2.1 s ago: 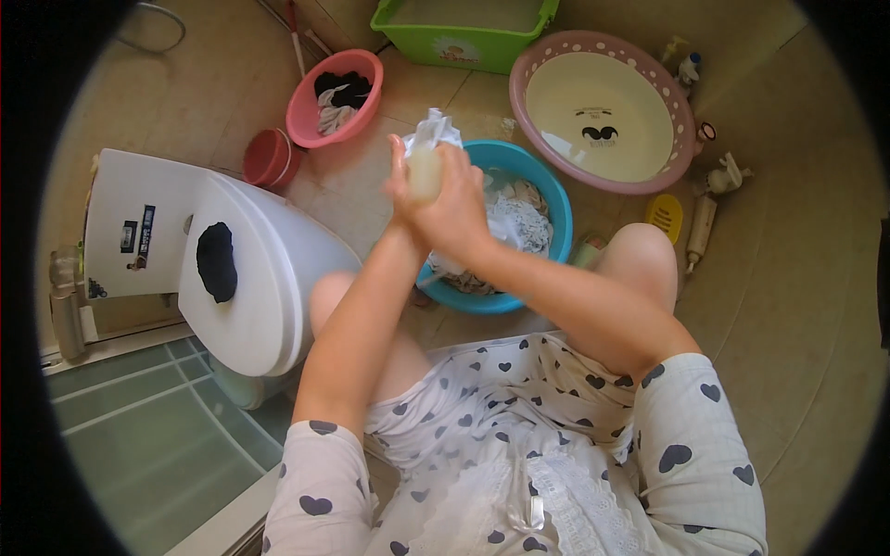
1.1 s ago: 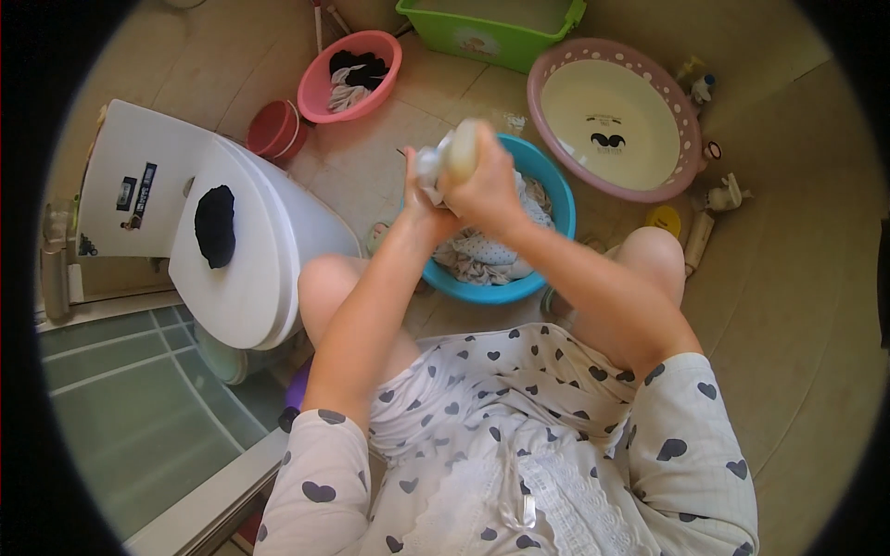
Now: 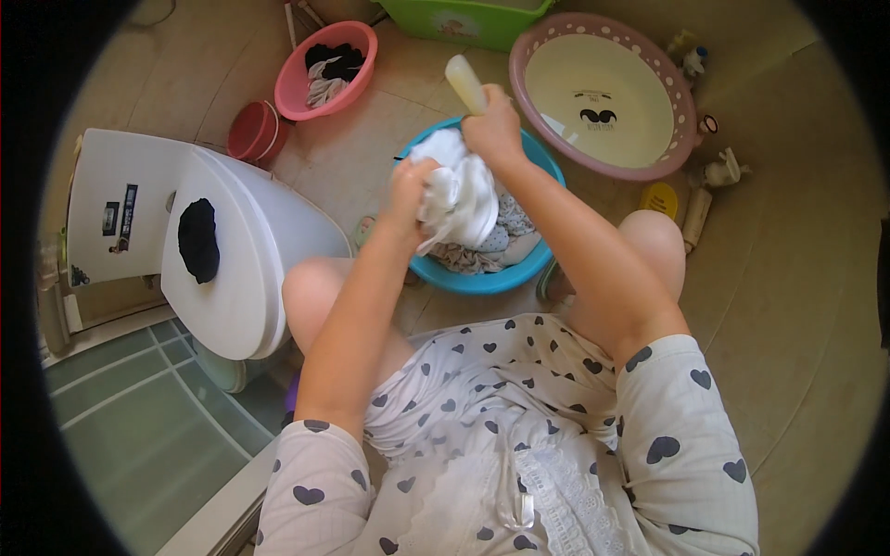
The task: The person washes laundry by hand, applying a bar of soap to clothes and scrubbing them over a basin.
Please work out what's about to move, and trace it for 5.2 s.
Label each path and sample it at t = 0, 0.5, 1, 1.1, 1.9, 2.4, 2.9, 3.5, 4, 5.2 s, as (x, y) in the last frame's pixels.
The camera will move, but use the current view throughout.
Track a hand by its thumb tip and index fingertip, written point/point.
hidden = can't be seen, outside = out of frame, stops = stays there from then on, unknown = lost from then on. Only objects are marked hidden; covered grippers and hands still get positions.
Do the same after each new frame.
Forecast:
pale yellow soap bar: (466, 86) (418, 171) (480, 105) (482, 79) (435, 86) (423, 81) (488, 180) (497, 202) (504, 220) (504, 220)
white garment with black trim: (453, 192) (398, 160) (453, 122) (456, 119) (473, 198) (432, 159) (389, 139) (379, 86) (440, 94) (430, 113)
left hand: (434, 158)/(452, 151) (421, 150)/(454, 136) (410, 119)/(457, 113) (427, 121)/(454, 127) (433, 127)/(466, 113) (404, 119)/(428, 102) (335, 109)/(366, 84) (366, 95)/(395, 72) (433, 100)/(448, 96) (425, 117)/(458, 105)
right hand: (465, 119)/(471, 100) (412, 180)/(440, 153) (447, 134)/(454, 119) (470, 112)/(460, 107) (427, 109)/(468, 74) (400, 102)/(439, 77) (477, 192)/(489, 196) (396, 130)/(417, 88) (453, 89)/(447, 95) (441, 94)/(434, 82)

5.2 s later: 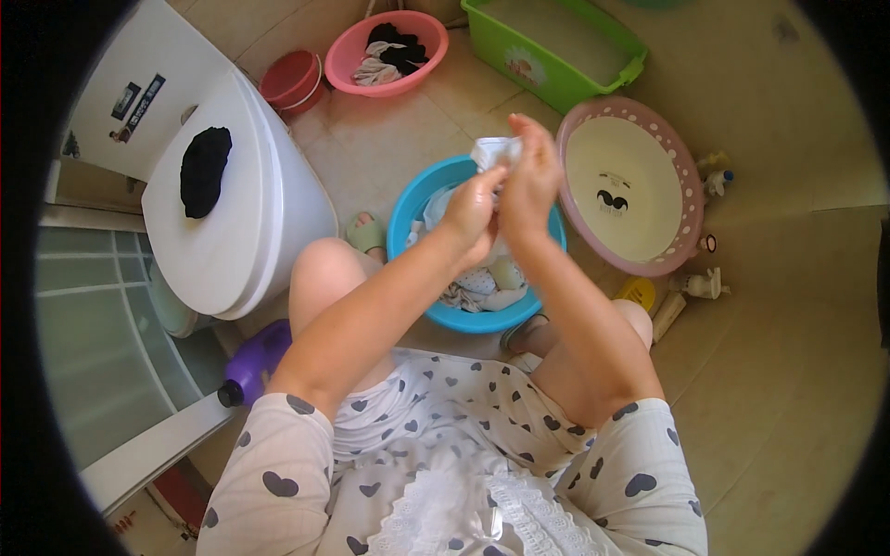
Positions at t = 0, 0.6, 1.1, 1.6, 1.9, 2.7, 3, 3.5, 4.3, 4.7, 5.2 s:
white garment with black trim: (495, 156) (477, 152) (478, 161) (502, 194) (503, 182) (478, 165) (485, 178) (475, 191) (474, 187) (490, 172) (448, 186)
left hand: (491, 158)/(521, 159) (475, 145)/(509, 138) (465, 146)/(498, 149) (460, 165)/(503, 179) (498, 167)/(520, 172) (472, 154)/(503, 155) (484, 160)/(505, 160) (438, 146)/(486, 157) (468, 170)/(478, 181) (468, 166)/(489, 178) (449, 147)/(467, 158)
right hand: (516, 144)/(510, 127) (492, 143)/(498, 122) (489, 142)/(490, 131) (444, 199)/(451, 197) (519, 145)/(528, 136) (523, 140)/(530, 143) (509, 145)/(517, 145) (420, 228)/(427, 214) (451, 163)/(462, 150) (443, 186)/(453, 180) (428, 222)/(458, 185)

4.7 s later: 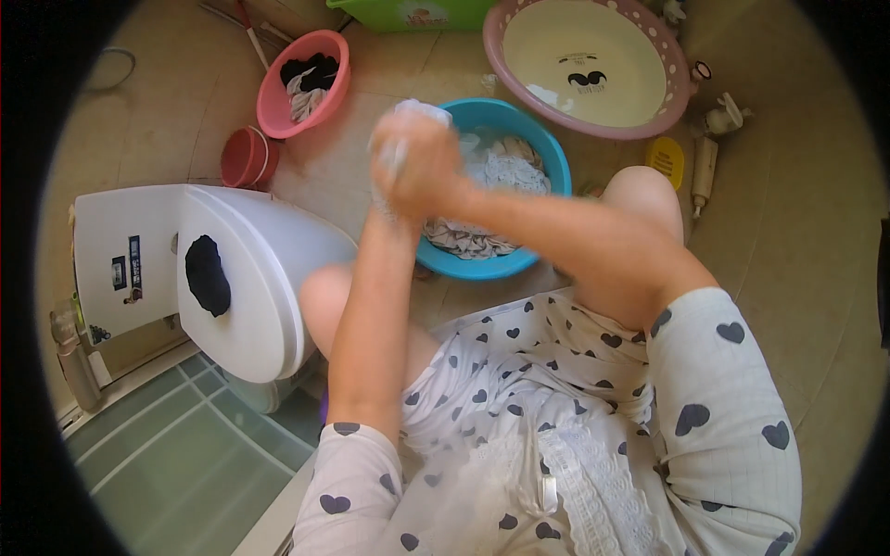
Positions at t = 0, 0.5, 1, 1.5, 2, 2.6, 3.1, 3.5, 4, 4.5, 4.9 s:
white garment with black trim: (414, 122) (384, 159) (409, 133) (426, 139) (397, 144) (397, 144) (421, 140) (411, 133) (392, 136) (392, 120) (422, 141)
left hand: (397, 130)/(423, 127) (366, 127)/(388, 124) (370, 132)/(408, 129) (399, 115)/(430, 106) (361, 132)/(401, 124) (383, 130)/(414, 119) (391, 117)/(420, 102) (382, 117)/(421, 101) (373, 132)/(399, 110) (389, 129)/(418, 115) (396, 123)/(426, 109)
right hand: (375, 163)/(381, 152) (381, 201)/(391, 152) (379, 121)/(384, 119) (406, 102)/(411, 93) (364, 176)/(363, 155) (380, 180)/(387, 144) (399, 101)/(406, 98) (397, 113)/(405, 103) (373, 168)/(373, 156) (394, 139)/(393, 126) (405, 108)/(408, 103)

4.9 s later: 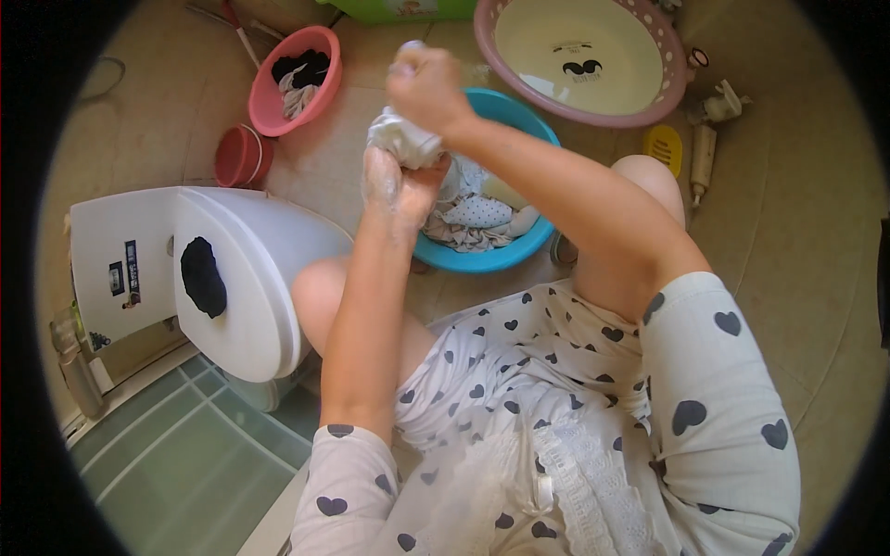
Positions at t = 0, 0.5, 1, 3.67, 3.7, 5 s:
white garment with black trim: (406, 136) (398, 125) (371, 148) (405, 142) (395, 141) (410, 120)
left hand: (380, 119)/(409, 104) (355, 112)/(395, 93) (321, 131)/(378, 104) (376, 122)/(394, 106) (370, 126)/(388, 110) (388, 122)/(416, 114)
right hand: (388, 103)/(390, 99) (384, 87)/(396, 76) (344, 217)/(340, 179) (370, 116)/(379, 105) (363, 130)/(371, 115) (379, 160)/(386, 144)

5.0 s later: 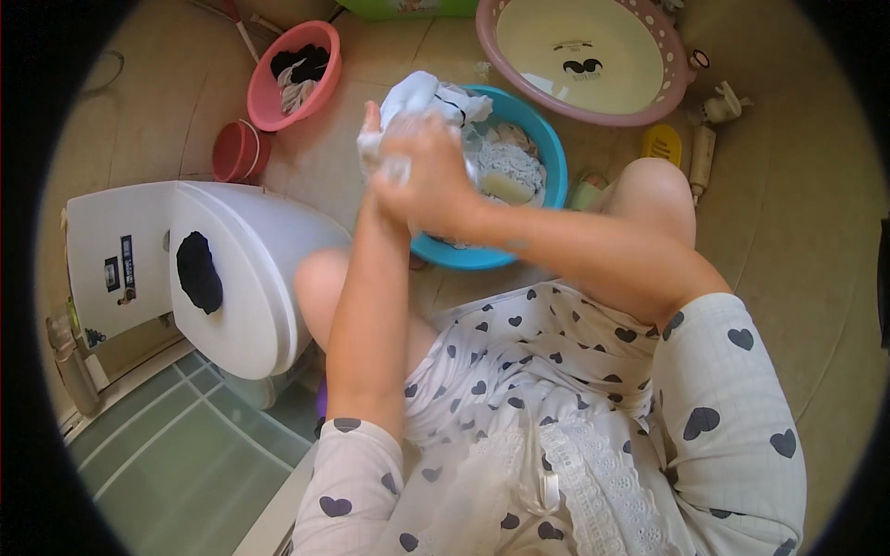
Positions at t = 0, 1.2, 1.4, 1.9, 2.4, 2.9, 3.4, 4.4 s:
white garment with black trim: (424, 108) (470, 99) (426, 119) (477, 99) (391, 108) (388, 120) (386, 120) (432, 150)
left hand: (400, 109)/(430, 103) (349, 99)/(385, 100) (381, 111)/(404, 109) (395, 104)/(422, 91) (384, 99)/(393, 89) (348, 113)/(379, 92) (351, 106)/(388, 88) (364, 116)/(389, 116)
right hand: (391, 147)/(399, 131) (395, 146)/(376, 131) (384, 192)/(371, 181) (406, 108)/(412, 115) (406, 95)/(412, 92) (352, 153)/(359, 109) (360, 118)/(387, 98) (363, 128)/(377, 125)

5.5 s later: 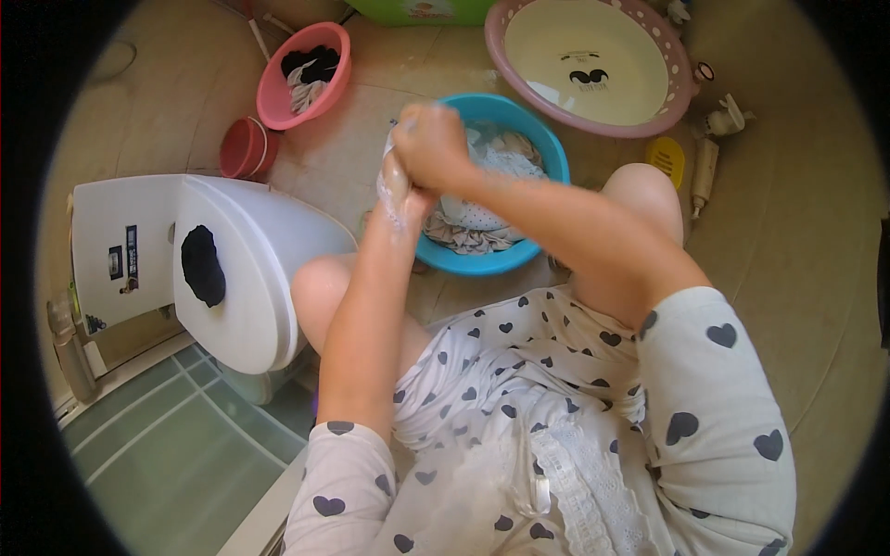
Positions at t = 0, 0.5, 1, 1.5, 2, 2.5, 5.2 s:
white garment with black trim: (403, 150) (411, 135) (423, 130) (418, 119) (432, 138) (405, 156) (449, 168)
left hand: (406, 129)/(430, 121) (402, 122)/(434, 115) (397, 122)/(414, 111) (369, 117)/(404, 129) (408, 121)/(433, 108) (377, 144)/(399, 130) (346, 134)/(373, 117)
right hand: (396, 131)/(405, 129) (411, 116)/(421, 116) (428, 72)/(433, 70) (396, 112)/(402, 90) (421, 120)/(423, 107) (363, 174)/(366, 158) (369, 142)/(366, 132)

